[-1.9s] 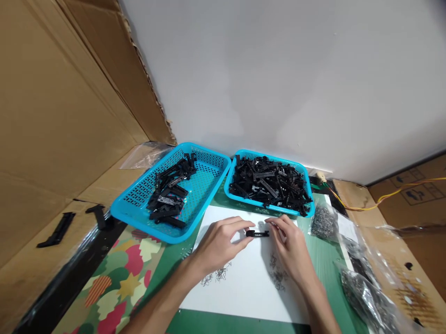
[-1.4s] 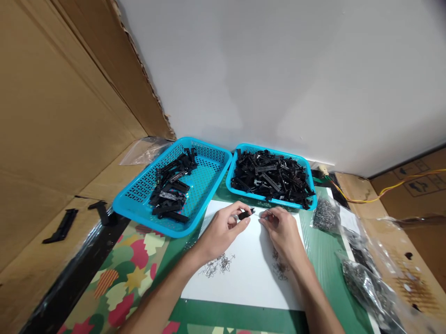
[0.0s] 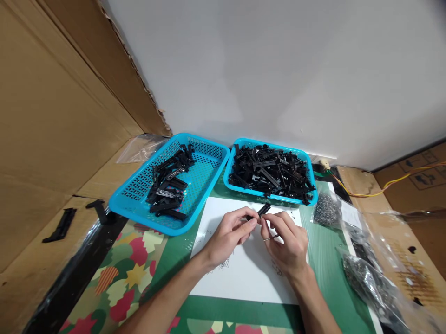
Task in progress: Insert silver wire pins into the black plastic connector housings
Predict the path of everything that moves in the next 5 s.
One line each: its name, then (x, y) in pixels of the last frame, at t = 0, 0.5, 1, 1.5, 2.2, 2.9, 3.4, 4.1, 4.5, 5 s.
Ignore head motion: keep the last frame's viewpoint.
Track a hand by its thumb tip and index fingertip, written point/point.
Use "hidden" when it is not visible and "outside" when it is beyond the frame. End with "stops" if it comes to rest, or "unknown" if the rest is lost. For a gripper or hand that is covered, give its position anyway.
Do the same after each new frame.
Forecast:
black plastic connector housing: (261, 212) (264, 215) (255, 210) (261, 214) (261, 218) (261, 218) (260, 219) (264, 216) (260, 224) (262, 224)
thin silver metal pin: (270, 238) (274, 238) (273, 237) (273, 247) (269, 251) (259, 248) hidden hidden hidden (269, 243)
left hand: (260, 219)/(260, 223) (262, 219)/(260, 227) (255, 222)/(258, 228) (253, 220)/(255, 210) (254, 225)/(256, 222) (252, 229)/(255, 219) (250, 229)/(257, 223) (257, 223)/(256, 224) (254, 216)/(253, 224) (257, 221)/(258, 225)
right hand: (265, 221)/(259, 220) (262, 220)/(258, 222) (262, 224)/(258, 226) (265, 229)/(264, 236) (263, 235)/(263, 246) (265, 232)/(261, 242) (264, 230)/(261, 240) (266, 233)/(256, 231) stops

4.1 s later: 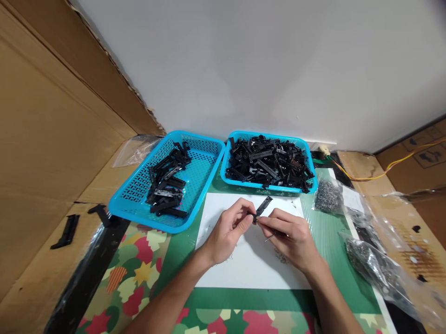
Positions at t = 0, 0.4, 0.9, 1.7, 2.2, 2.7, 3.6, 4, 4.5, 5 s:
black plastic connector housing: (262, 208) (259, 216) (260, 215) (259, 209) (262, 210) (263, 211) (256, 216) (255, 218) stops
right hand: (264, 225)/(255, 223) (261, 223)/(253, 222) (263, 222)/(257, 222) (261, 218)/(254, 215) (262, 219)/(258, 223) (261, 219)/(258, 225) (267, 209)/(265, 209) (261, 211)/(261, 213) (261, 209)/(261, 213) (260, 214)/(257, 217)

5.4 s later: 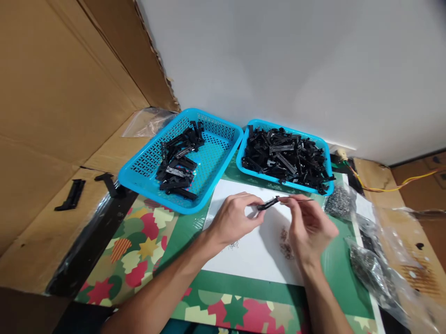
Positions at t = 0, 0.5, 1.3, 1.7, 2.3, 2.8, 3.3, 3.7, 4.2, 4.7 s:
black plastic connector housing: (268, 204) (257, 188) (260, 190) (259, 170) hidden hidden hidden hidden hidden hidden
black plastic connector housing: hidden hidden hidden hidden hidden hidden (196, 157) (277, 200) (270, 206) (265, 200)
thin silver metal pin: hidden hidden (274, 205) (271, 204) (276, 211) (277, 209) (282, 211) (291, 211) (279, 213) hidden
left hand: (261, 210)/(266, 206) (259, 195)/(254, 194) (264, 201)/(269, 206) (265, 171)/(267, 170) (238, 139)/(244, 139) (196, 167)/(187, 170) (204, 141)/(199, 155) (268, 202)/(274, 211) (273, 210)/(270, 215) (269, 204)/(266, 213)
right hand: (291, 200)/(288, 199) (274, 200)/(273, 199) (272, 208)/(271, 208) (276, 206)/(268, 208) (279, 212)/(271, 206) (283, 212)/(272, 203) (283, 210)/(278, 205) (289, 208)/(292, 208) (274, 211)/(283, 215) (271, 207)/(269, 212)

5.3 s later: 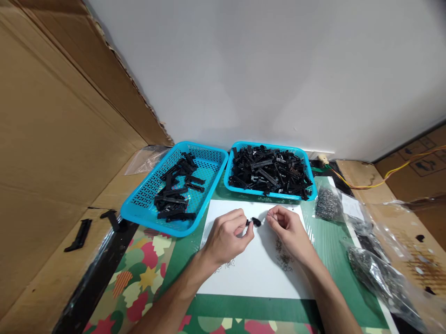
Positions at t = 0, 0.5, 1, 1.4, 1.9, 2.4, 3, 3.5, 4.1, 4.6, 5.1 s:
black plastic connector housing: (254, 222) (260, 218) (264, 223) (265, 222) (263, 223) (260, 219) (247, 218) (258, 219) (263, 229) (264, 231) (263, 232)
left hand: (251, 222)/(238, 236) (249, 222)/(260, 220) (255, 226)/(265, 217) (257, 227)/(266, 222) (257, 227)/(263, 222) (257, 220)/(259, 217) (258, 221)/(250, 196) (255, 228)/(261, 204) (259, 233)/(261, 235) stops
right hand: (266, 214)/(269, 222) (270, 214)/(271, 219) (274, 224)/(278, 229) (274, 223)/(281, 230) (270, 220)/(276, 229) (274, 217)/(278, 226) (274, 218)/(275, 222) (277, 216)/(281, 223) (271, 226)/(277, 234) stops

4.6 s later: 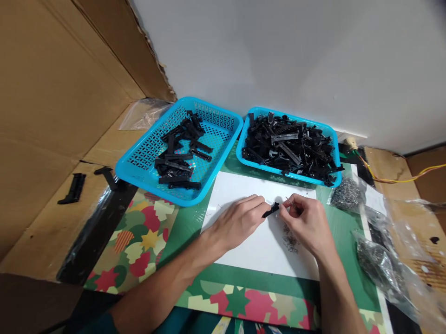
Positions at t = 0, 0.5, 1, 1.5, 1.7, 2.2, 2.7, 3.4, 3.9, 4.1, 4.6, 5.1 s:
black plastic connector housing: (271, 211) (270, 212) (272, 210) (271, 211) (271, 210) (265, 206) (236, 170) (257, 192) (259, 198) (260, 195) (270, 191) (278, 191)
left hand: (262, 213)/(269, 215) (264, 213)/(269, 216) (262, 213)/(269, 215) (262, 214)/(267, 217) (264, 215)/(269, 217) (266, 207)/(270, 207) (238, 172)/(246, 165) (263, 194)/(265, 198) (269, 198)/(268, 202) (267, 195)/(265, 203) (266, 194)/(273, 198) (272, 200)/(275, 188)
right hand: (280, 206)/(286, 215) (278, 207)/(285, 217) (288, 206)/(283, 207) (290, 196)/(292, 201) (286, 198)/(288, 203) (288, 196)/(287, 199) (247, 228)/(241, 229) (272, 206)/(271, 208) (275, 202)/(269, 200) (274, 203)/(268, 199) (280, 204)/(277, 204) (277, 210)/(273, 213)

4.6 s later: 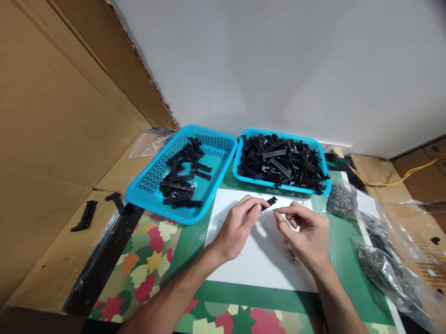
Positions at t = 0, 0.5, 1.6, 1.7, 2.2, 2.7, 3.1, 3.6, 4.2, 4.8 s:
black plastic connector housing: (267, 203) (274, 202) (275, 206) (272, 211) (272, 212) (267, 215) (268, 217) (269, 208) (268, 205) (265, 203)
thin silver metal pin: hidden (280, 235) (278, 230) (278, 230) (279, 228) hidden hidden hidden (274, 229) (273, 219)
left hand: (263, 206)/(271, 209) (269, 212)/(271, 200) (267, 212)/(277, 203) (264, 207)/(275, 206) (272, 220)/(271, 206) (266, 221)/(267, 217) (266, 222)/(268, 220) (264, 219)/(265, 219) (256, 218)/(264, 220) (258, 219)/(266, 224)
right hand: (277, 215)/(274, 215) (274, 221)/(270, 223) (273, 221)/(267, 222) (272, 223)/(266, 220) (277, 218)/(271, 217) (281, 209)/(269, 205) (271, 213)/(266, 214) (274, 215)/(272, 218) (271, 219)/(266, 222) (274, 216)/(267, 219)

